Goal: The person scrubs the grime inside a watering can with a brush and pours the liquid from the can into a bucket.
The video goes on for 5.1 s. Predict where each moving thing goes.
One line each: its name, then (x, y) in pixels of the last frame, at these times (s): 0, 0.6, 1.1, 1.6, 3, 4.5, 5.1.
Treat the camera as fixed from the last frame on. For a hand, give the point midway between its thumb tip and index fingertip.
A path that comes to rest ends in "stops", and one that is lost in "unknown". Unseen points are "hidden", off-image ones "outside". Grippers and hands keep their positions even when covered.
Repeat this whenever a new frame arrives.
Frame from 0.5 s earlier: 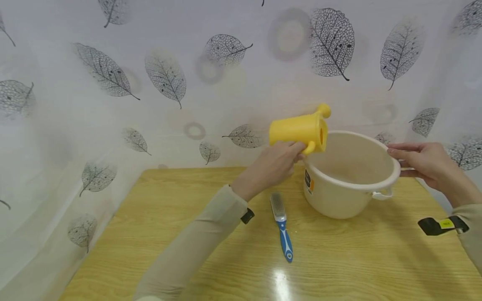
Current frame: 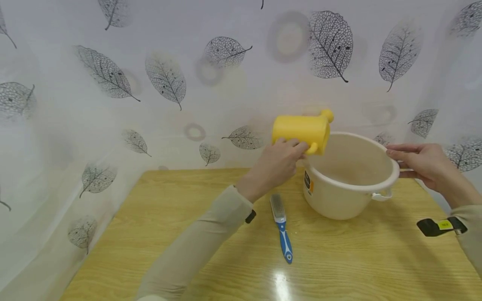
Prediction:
yellow watering can: (301, 135) (309, 129) (314, 131) (319, 131) (338, 123) (345, 126) (347, 126)
left hand: (305, 155) (307, 153) (309, 155) (312, 156) (318, 147) stops

